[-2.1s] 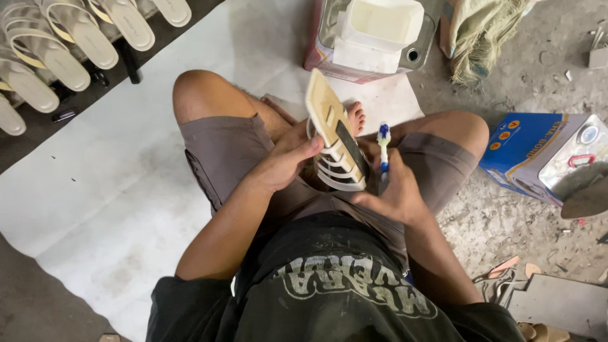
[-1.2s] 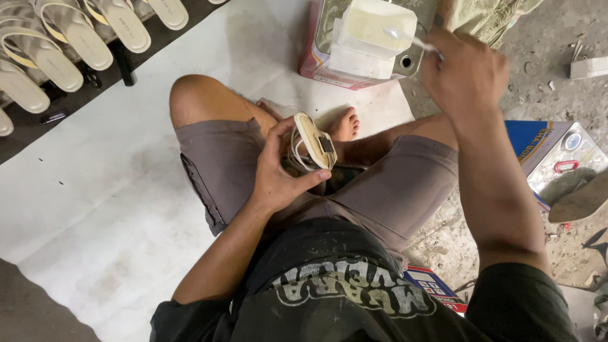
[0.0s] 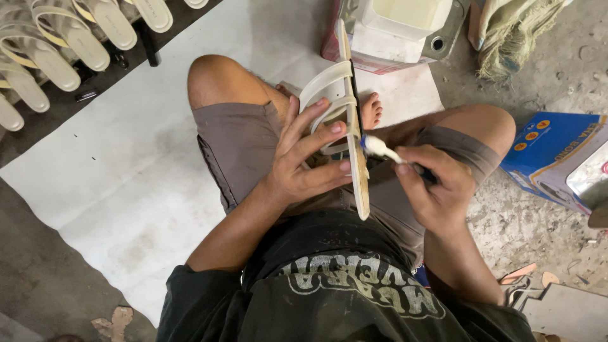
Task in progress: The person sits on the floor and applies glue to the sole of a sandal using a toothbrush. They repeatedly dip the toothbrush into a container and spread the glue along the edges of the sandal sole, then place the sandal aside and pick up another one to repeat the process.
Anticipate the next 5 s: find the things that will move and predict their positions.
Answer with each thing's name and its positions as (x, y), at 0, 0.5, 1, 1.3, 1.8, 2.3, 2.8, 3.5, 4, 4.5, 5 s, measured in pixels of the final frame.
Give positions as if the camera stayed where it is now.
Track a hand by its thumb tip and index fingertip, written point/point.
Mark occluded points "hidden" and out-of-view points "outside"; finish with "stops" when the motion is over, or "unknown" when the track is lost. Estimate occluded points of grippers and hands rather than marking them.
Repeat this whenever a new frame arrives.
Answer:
cream strappy sandal: (351, 120) (351, 115) (357, 121) (361, 122) (360, 120) (365, 140) (360, 143) (335, 145) (366, 153) (360, 160) (357, 165)
white and blue toothbrush: (399, 159) (393, 187) (399, 180) (401, 185) (395, 195) (400, 181) (424, 157) (444, 40) (397, 130) (397, 150) (400, 159)
left hand: (358, 179)/(349, 163) (360, 176)/(349, 150) (360, 183)/(351, 159) (361, 184)/(354, 163) (362, 187)/(352, 158) (365, 193)/(357, 149) (352, 181)/(337, 108) (305, 136)/(304, 96) (358, 197)/(359, 137) (355, 192)/(350, 124) (345, 174)/(348, 108)
right hand: (401, 166)/(402, 156) (393, 188)/(393, 180) (403, 179)/(407, 173) (408, 182)/(413, 175) (399, 190)/(403, 182) (399, 179)/(403, 172) (425, 149)/(430, 142) (465, 46)/(460, 35) (400, 142)/(402, 132) (397, 153)/(402, 146) (402, 159)/(406, 154)

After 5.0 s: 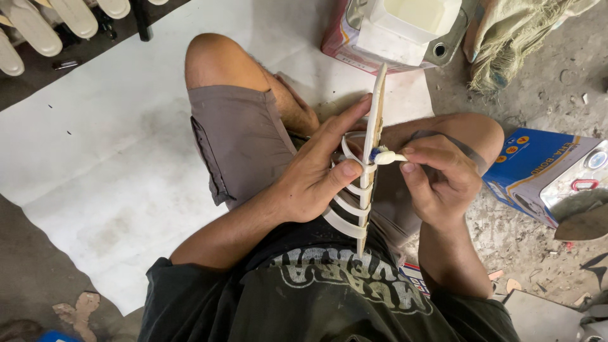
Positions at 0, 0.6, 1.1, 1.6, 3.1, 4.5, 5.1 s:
cream strappy sandal: (368, 160) (370, 161) (365, 163) (362, 181) (350, 151) (357, 154) (353, 145)
white and blue toothbrush: (405, 158) (410, 159) (406, 165) (412, 125) (399, 141) (402, 177) (401, 174)
left hand: (357, 167)/(360, 101) (359, 165)/(361, 104) (348, 152)/(356, 94) (338, 149)/(364, 101) (335, 146)/(327, 85) (353, 182)/(326, 90) (351, 171)/(316, 81)
right hand: (407, 158)/(412, 154) (411, 158)/(417, 154) (412, 164)/(415, 160) (411, 138)/(415, 133) (410, 140)/(409, 130) (408, 170)/(412, 167) (412, 170)/(415, 165)

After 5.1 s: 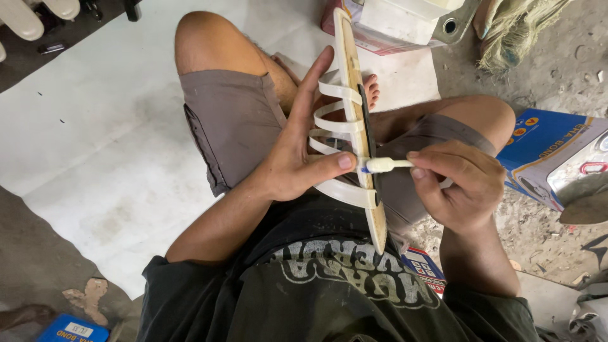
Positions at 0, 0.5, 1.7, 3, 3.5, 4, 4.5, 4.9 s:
cream strappy sandal: (357, 133) (363, 87) (334, 84) (354, 92) (357, 99) (348, 88) (370, 92) (353, 106)
white and blue toothbrush: (407, 163) (420, 155) (453, 69) (398, 147) (403, 147) (406, 201) (438, 132) (431, 123)
left hand: (354, 161)/(318, 62) (318, 109)/(305, 54) (302, 97)/(341, 106) (339, 131)/(348, 124) (347, 139)/(353, 136) (335, 112)/(362, 103) (368, 126)/(368, 87) (354, 128)/(340, 86)
right hand: (418, 160)/(422, 155) (392, 176)/(382, 154) (437, 62)/(436, 58) (403, 148)/(407, 142) (411, 149)/(414, 142) (381, 193)/(408, 171) (409, 124)/(426, 120) outside

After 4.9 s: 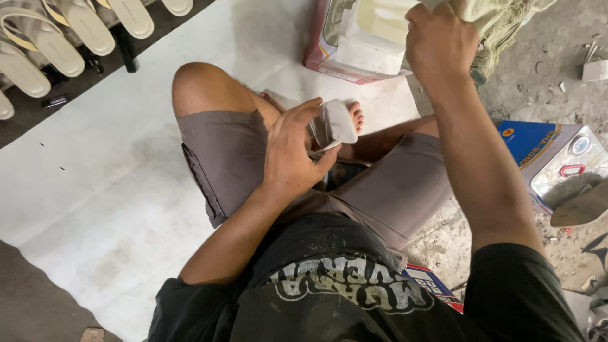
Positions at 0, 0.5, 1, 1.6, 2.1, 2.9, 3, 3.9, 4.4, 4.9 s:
cream strappy sandal: (331, 126) (329, 120) (338, 120) (351, 148) (354, 163) (348, 169) (345, 167) (338, 142) (332, 163) (321, 150)
white and blue toothbrush: (403, 135) (394, 126) (373, 168) (392, 135) (390, 123) (398, 125) (386, 136) (384, 152) (432, 44) (428, 48)
left hand: (335, 147)/(317, 110) (333, 151)/(319, 143) (337, 150)/(333, 142) (348, 167)/(339, 108) (350, 153)/(349, 88) (342, 140)/(343, 83) (337, 136)/(339, 80) (333, 132)/(322, 77) (310, 122)/(325, 96) (309, 144)/(292, 95)
right hand: (419, 28)/(415, 22) (409, 126)/(404, 118) (378, 170)/(379, 163) (397, 140)/(399, 132) (395, 126)/(397, 121) (400, 127)/(404, 125) (393, 133)/(396, 133) (391, 147)/(392, 146) (442, 63)/(441, 52) (439, 58)/(435, 52)

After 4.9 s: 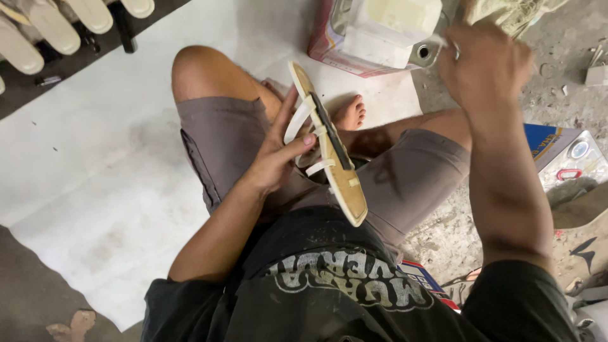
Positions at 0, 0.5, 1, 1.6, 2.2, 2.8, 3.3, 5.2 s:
cream strappy sandal: (327, 144) (345, 144) (344, 143) (337, 134) (343, 138) (336, 137) (339, 124) hidden
white and blue toothbrush: (443, 41) (386, 152) (391, 163) (388, 178) (392, 169) (392, 191) (411, 128) (518, 63)
left hand: (315, 139)/(298, 86) (345, 164)/(309, 83) (347, 171)/(307, 85) (341, 161)/(294, 80) (346, 168)/(303, 82) (340, 156)/(293, 77) (345, 156)/(314, 86) unknown
right hand: (453, 52)/(449, 46) (391, 158)/(391, 147) (400, 163)/(400, 155) (393, 179)/(394, 172) (398, 171)/(399, 165) (393, 189)/(396, 182) (417, 151)/(388, 123) (498, 61)/(506, 61)

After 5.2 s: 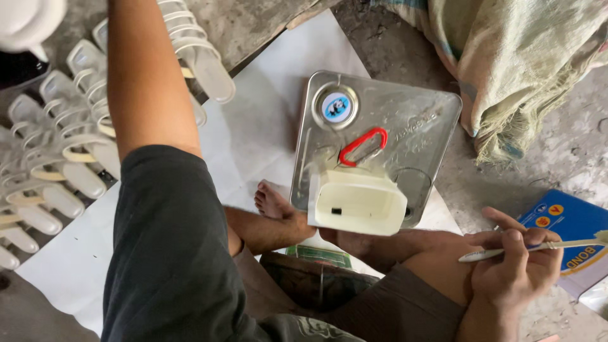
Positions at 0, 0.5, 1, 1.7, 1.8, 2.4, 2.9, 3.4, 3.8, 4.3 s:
white and blue toothbrush: (537, 248) (533, 223) (548, 236) outside outside (387, 333) outside outside outside outside
cream strappy sandal: (195, 49) (195, 49) (239, 144) (323, 326) outside outside outside outside outside outside
right hand: (512, 236)/(522, 239) (515, 213)/(521, 213) (525, 226)/(536, 229) outside/(368, 341) outside outside/(404, 335) (396, 270)/(395, 255) outside outside outside

